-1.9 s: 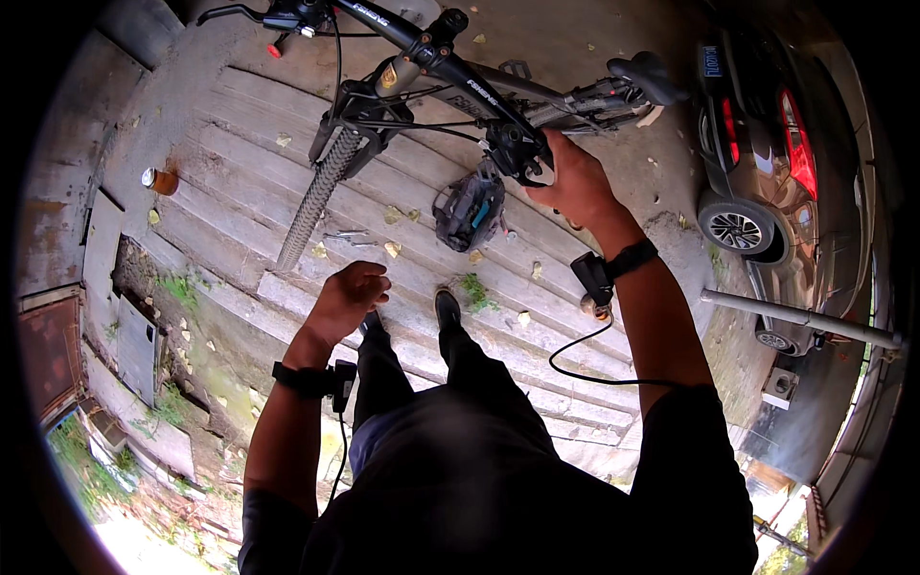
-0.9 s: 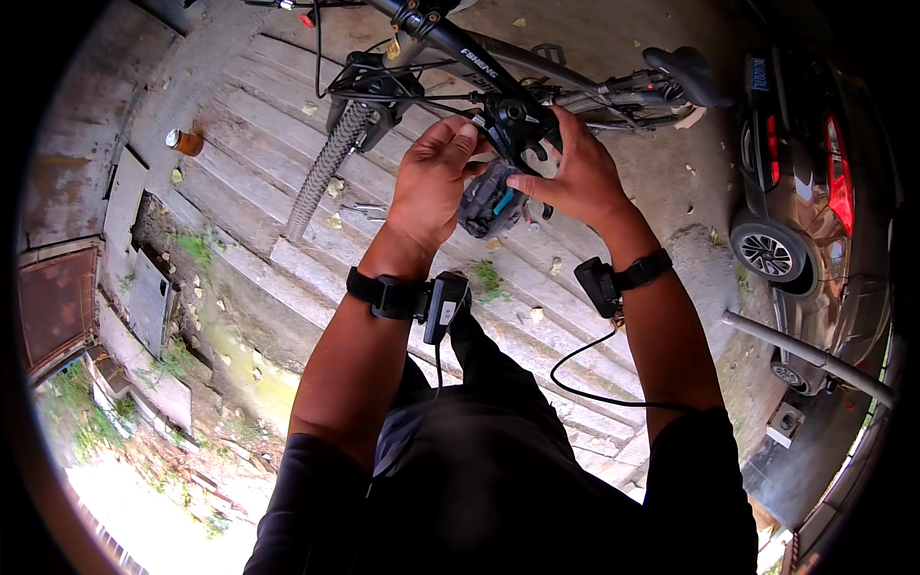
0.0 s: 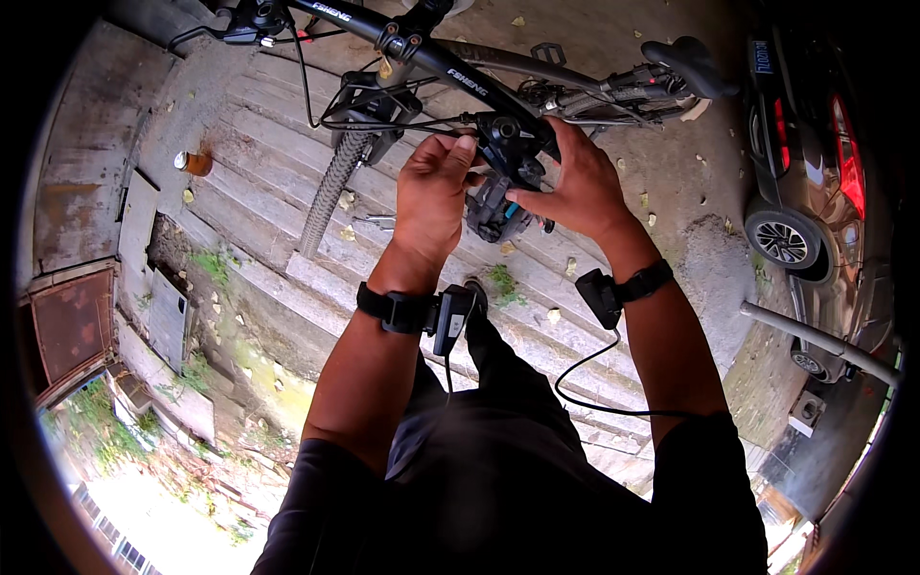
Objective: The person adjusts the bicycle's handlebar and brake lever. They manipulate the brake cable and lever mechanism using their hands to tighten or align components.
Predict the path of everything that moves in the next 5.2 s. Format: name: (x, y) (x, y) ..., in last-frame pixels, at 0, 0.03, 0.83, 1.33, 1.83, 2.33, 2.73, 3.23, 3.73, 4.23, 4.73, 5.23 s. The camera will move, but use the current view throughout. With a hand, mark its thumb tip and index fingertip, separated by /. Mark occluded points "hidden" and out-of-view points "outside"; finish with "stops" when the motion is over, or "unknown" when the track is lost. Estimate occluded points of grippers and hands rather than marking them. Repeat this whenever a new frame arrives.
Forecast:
black brake cable: (410, 126) (410, 126) (409, 131) (410, 132) (407, 128) (400, 125) (390, 115) (384, 109) stops
left hand: (466, 136)/(477, 142) (466, 136)/(477, 143) (465, 141)/(474, 139) (467, 142)/(473, 151) (465, 139)/(469, 154) (454, 139)/(463, 155) (438, 136)/(447, 147) (420, 142)/(435, 149) stops
right hand: (515, 195)/(549, 117) (515, 195)/(549, 117) (513, 203)/(549, 119) (521, 202)/(545, 118) (536, 195)/(543, 122) (523, 202)/(539, 123) (496, 213)/(534, 125) (500, 211)/(521, 127) stops

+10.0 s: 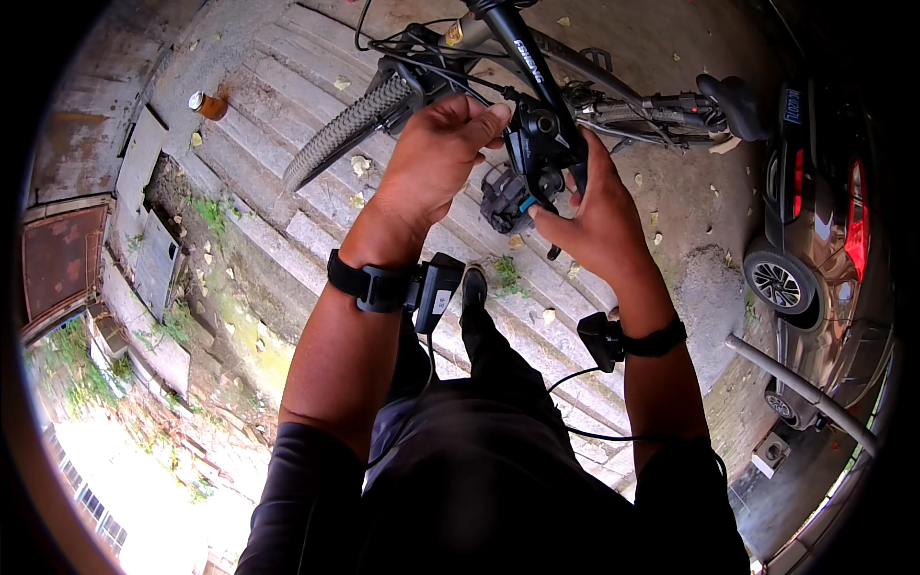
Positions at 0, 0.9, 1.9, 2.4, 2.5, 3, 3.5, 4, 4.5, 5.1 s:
left hand: (504, 111)/(504, 125) (512, 112)/(504, 130) (506, 116)/(505, 136) (511, 131)/(514, 142) (510, 132)/(515, 140) (501, 136)/(509, 140) (503, 133)/(512, 136) stops
right hand: (541, 210)/(584, 128) (516, 178)/(576, 106) stops

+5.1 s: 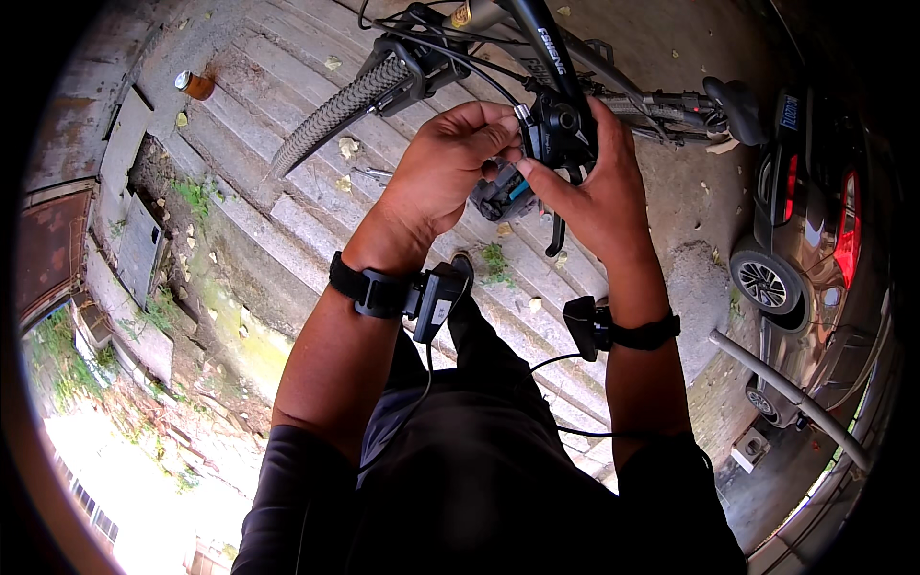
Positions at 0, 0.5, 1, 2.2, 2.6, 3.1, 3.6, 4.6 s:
black bicycle handlebar with brake lever: (542, 32) (545, 35) (553, 38) (562, 39) (561, 34) (562, 35) (560, 37) (555, 29)
black brake cable: (474, 69) (477, 68) (477, 65) (490, 58) (496, 62) (499, 65) (498, 64) (458, 50)
left hand: (510, 120)/(521, 124) (510, 120)/(521, 125) (511, 110)/(521, 117) (543, 104)/(530, 120) (530, 107)/(529, 130) (533, 130)/(546, 130) (529, 134)/(541, 136) (489, 65)/(504, 86)
right hand: (529, 170)/(591, 98) (530, 170)/(593, 98) (532, 169)/(590, 98) (539, 169)/(583, 101) (545, 168)/(586, 98) (551, 165)/(586, 98) (546, 171)/(583, 102) (541, 181)/(598, 96)

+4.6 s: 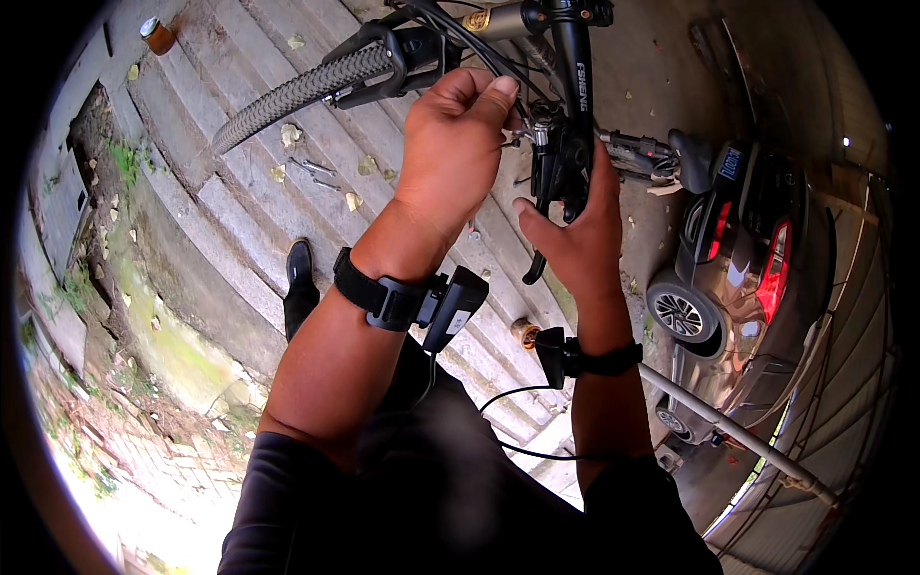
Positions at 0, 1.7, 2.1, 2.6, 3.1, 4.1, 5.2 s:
black brake cable: (482, 55) (427, 122) (412, 156) (412, 162) (411, 161) (412, 154) (409, 148)
left hand: (510, 79)/(517, 103) (501, 170)/(490, 175) (498, 211)/(489, 199) (500, 213)/(483, 199) (509, 217)/(481, 192) (515, 215)/(480, 191) (519, 201)/(493, 181)
right hand: (520, 205)/(593, 133) (550, 227)/(589, 153) (551, 227)/(590, 154) (551, 224)/(590, 151) (549, 223)/(592, 152) (527, 225)/(584, 156) (535, 217)/(584, 161)

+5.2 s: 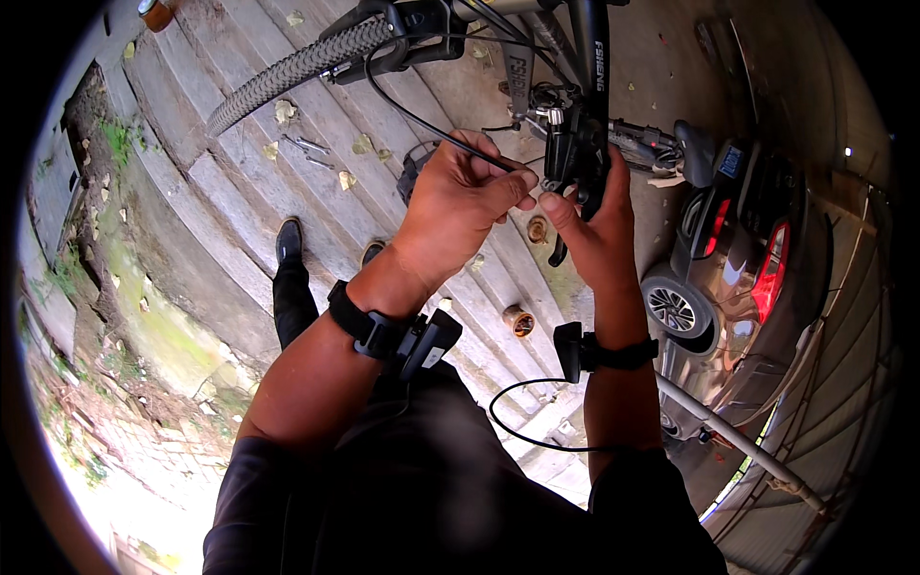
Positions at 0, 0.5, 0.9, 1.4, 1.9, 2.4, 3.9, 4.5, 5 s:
black bicycle handlebar with brake lever: (592, 50) (597, 53) (600, 53) (598, 57) (594, 63) (593, 61) (590, 67) stops
black brake cable: (410, 116) (407, 136) (410, 135) (410, 146) (411, 144) (407, 133) (412, 163) (416, 148) (414, 138)
left hand: (525, 178)/(498, 156) (527, 180)/(501, 169) (531, 185)/(504, 173) (528, 184)/(504, 174) (524, 182)/(501, 168) (526, 181)/(498, 167) (526, 199)/(537, 193) (531, 199)/(540, 199) (518, 195)/(518, 184)
right hand: (541, 196)/(594, 141) (545, 197)/(598, 142) (547, 201)/(602, 145) (552, 201)/(597, 141) (547, 202)/(595, 139) (545, 205)/(597, 141) (539, 212)/(595, 142) stops

